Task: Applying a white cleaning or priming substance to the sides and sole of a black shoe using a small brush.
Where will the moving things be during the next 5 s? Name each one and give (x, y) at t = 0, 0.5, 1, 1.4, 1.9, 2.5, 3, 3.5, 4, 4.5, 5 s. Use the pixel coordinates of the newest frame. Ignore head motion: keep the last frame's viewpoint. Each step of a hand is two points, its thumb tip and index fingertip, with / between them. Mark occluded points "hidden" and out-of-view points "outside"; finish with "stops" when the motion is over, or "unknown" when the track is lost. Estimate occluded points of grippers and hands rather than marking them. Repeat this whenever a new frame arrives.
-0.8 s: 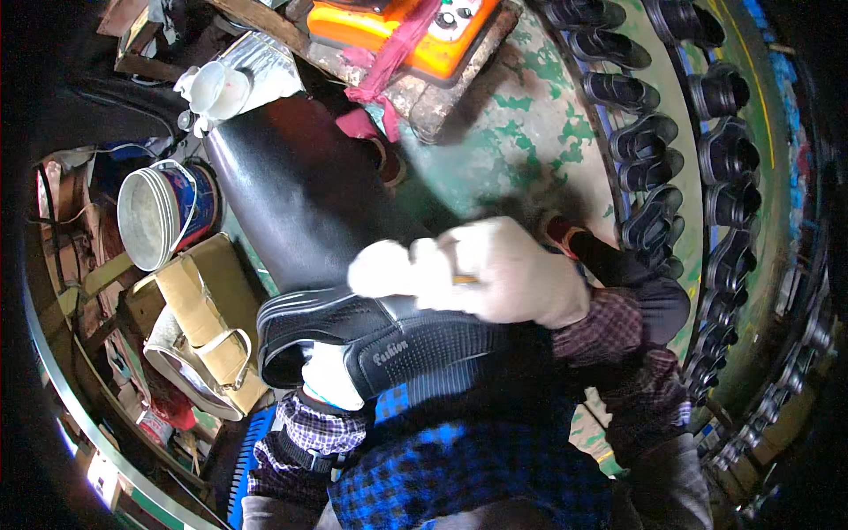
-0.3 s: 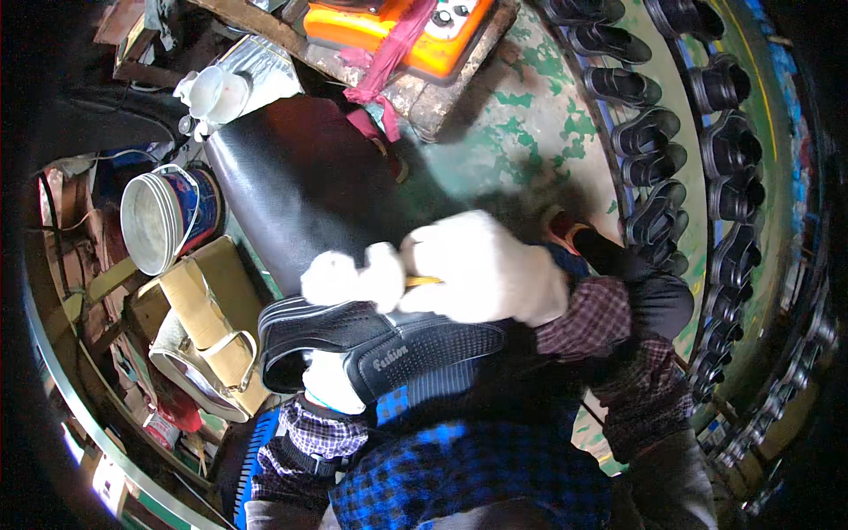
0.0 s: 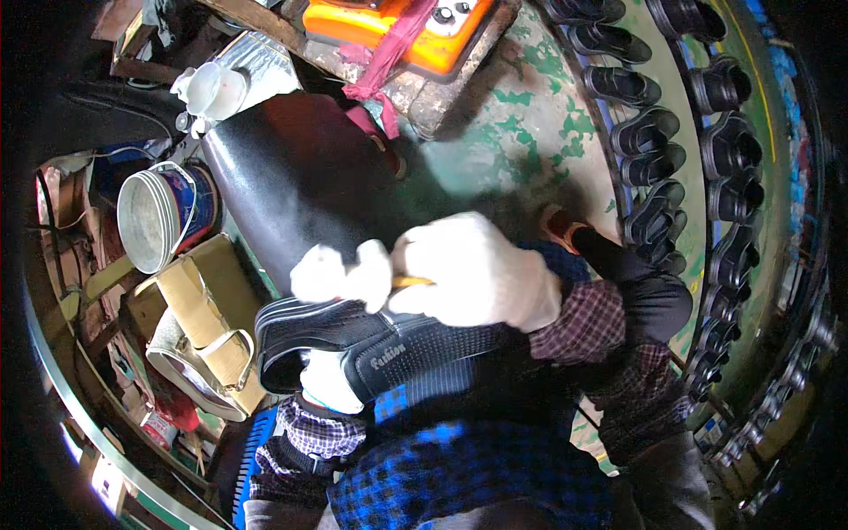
black slip-on shoe: (379, 341) (384, 339) (381, 335) (380, 335) (383, 327) (371, 336) (379, 322) (372, 318) stops
small brush with white cloth-wrapped head: (371, 278) (429, 276) (391, 264) (406, 268) (463, 174) (345, 272) (460, 244) (424, 231) (392, 209) (473, 232) (445, 236)
small gray sandpaper piece: hidden hidden hidden hidden (442, 219) (441, 253) (440, 279) (439, 273) (438, 266) (437, 260) hidden
left hand: (399, 326)/(401, 297) (412, 338)/(405, 292) (407, 337)/(410, 300) (402, 342)/(403, 305) (404, 339)/(405, 300) (400, 335)/(399, 293) (406, 338)/(406, 295) (390, 333)/(403, 288) (348, 313)/(393, 283) (361, 309)/(405, 285) (354, 310)/(403, 279)
right hand: (404, 308)/(406, 277) (431, 307)/(437, 282) (414, 298)/(420, 272) (424, 302)/(428, 278) (443, 230)/(452, 222) (386, 291)/(393, 272) (444, 287)/(453, 278) (423, 264)/(439, 264) (407, 247)/(422, 243) (442, 269)/(450, 261) (430, 264)/(437, 254)

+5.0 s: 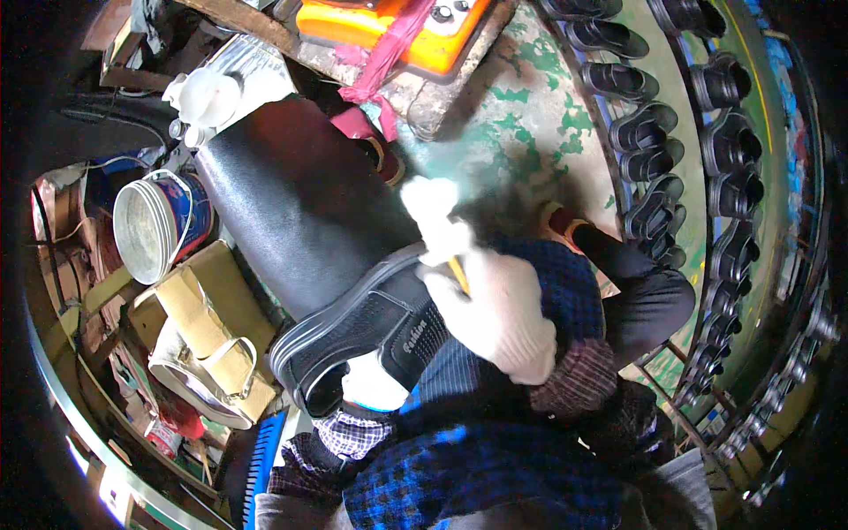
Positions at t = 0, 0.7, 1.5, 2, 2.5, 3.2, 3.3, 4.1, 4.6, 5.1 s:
black slip-on shoe: (375, 326) (372, 326) (367, 322) (373, 325) (368, 322) (389, 336) (381, 336) hidden hidden hidden
small brush with white cloth-wrapped head: (447, 241) (452, 267) (387, 204) (449, 267) (385, 194) (556, 253) (579, 238) (803, 278) hidden hidden
small gray sandpaper piece: hidden hidden hidden hidden hidden (515, 282) (531, 268) (751, 330) hidden hidden
left hand: (357, 318)/(405, 285) (397, 329)/(411, 297) (384, 326)/(411, 296) (351, 311)/(411, 281) (357, 318)/(408, 287) (417, 323)/(420, 275) (403, 334)/(407, 279) unknown
right hand: (432, 270)/(439, 259) (451, 296)/(451, 283) (408, 246)/(420, 237) (426, 277)/(443, 270) (410, 242)/(416, 228) (522, 289)/(514, 283) (532, 286)/(528, 265) (759, 324)/(802, 262) unknown

